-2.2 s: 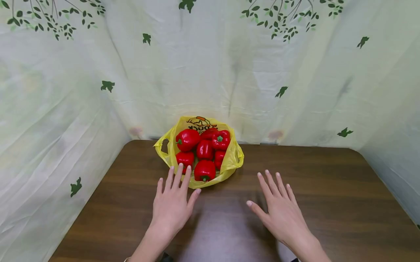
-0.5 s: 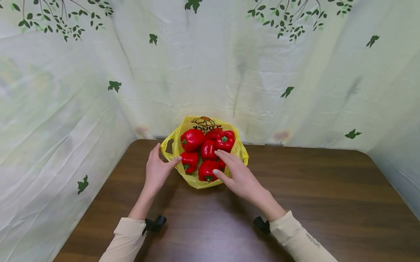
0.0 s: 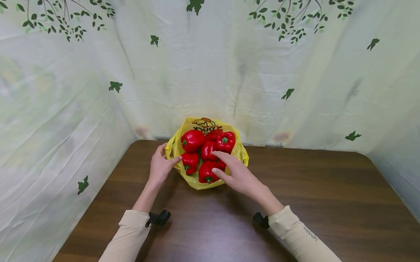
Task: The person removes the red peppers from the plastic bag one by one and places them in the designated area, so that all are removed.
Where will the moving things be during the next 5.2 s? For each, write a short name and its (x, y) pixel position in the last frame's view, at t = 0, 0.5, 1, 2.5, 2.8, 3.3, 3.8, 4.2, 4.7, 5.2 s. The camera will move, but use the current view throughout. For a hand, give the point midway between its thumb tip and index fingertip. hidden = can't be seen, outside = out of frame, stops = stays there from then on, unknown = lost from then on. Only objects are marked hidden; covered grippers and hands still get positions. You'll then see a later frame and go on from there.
red bell pepper: (208, 172) (208, 172) (208, 172) (205, 176) (204, 175) (204, 172) (203, 166) (206, 163) (234, 155) (260, 152)
left hand: (169, 150) (170, 149) (166, 148) (164, 155) stops
right hand: (206, 163) (205, 167) (205, 170) (201, 176) (200, 176) (199, 173) (198, 167) (203, 163) (230, 155) (255, 151)

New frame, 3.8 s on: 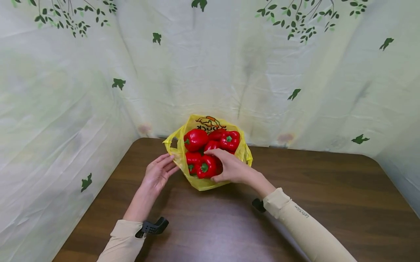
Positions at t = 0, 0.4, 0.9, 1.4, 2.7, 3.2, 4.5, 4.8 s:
red bell pepper: (207, 167) (211, 164) (239, 156) (266, 153) (272, 162) stops
right hand: (202, 167) (207, 164) (235, 156) (261, 152) (267, 160) (270, 156) (210, 152) (201, 146)

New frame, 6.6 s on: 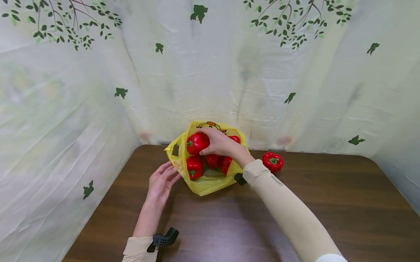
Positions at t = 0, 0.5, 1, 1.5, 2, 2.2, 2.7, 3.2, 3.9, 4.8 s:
red bell pepper: (198, 143) (203, 144) (235, 143) (271, 147) (301, 161) (300, 165) (296, 166) stops
right hand: (191, 142) (202, 144) (234, 144) (271, 148) (298, 161) (298, 165) (294, 165) (292, 164) (294, 156) (239, 148)

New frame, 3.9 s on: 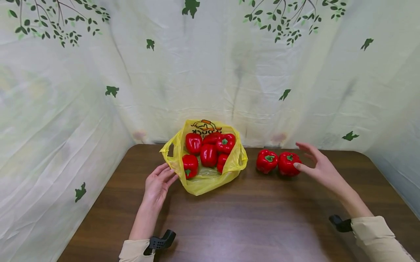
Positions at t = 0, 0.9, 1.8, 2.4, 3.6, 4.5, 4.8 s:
red bell pepper: (226, 143) (226, 143) (225, 143) (224, 142) (238, 143) (293, 142) (310, 146)
right hand: (289, 153) (234, 147) (218, 143) (218, 143) (235, 142) (291, 139) (308, 143)

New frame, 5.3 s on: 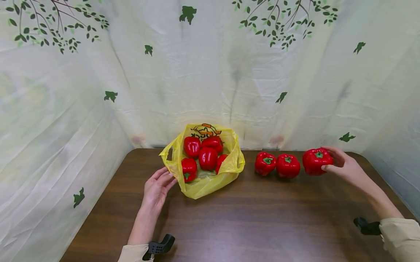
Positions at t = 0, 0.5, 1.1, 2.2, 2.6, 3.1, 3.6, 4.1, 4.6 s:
red bell pepper: (317, 161) (315, 169) (311, 169) stops
right hand: (315, 156) (312, 164) (307, 164) (309, 166) (315, 164) (305, 159) (264, 166) (228, 169) (202, 167)

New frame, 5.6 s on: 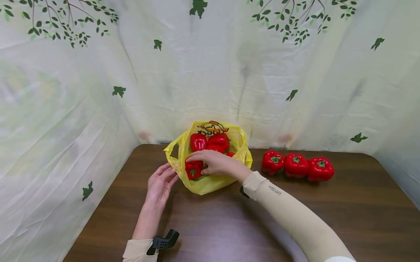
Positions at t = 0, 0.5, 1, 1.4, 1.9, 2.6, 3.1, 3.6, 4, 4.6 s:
red bell pepper: (194, 169) (193, 169) (193, 165) (194, 161) (199, 159) (213, 161) (230, 165) (253, 173) (276, 178) (314, 182)
right hand: (188, 168) (187, 168) (188, 163) (192, 160) (197, 157) (210, 160) (227, 166) (250, 173) (274, 178) (312, 181)

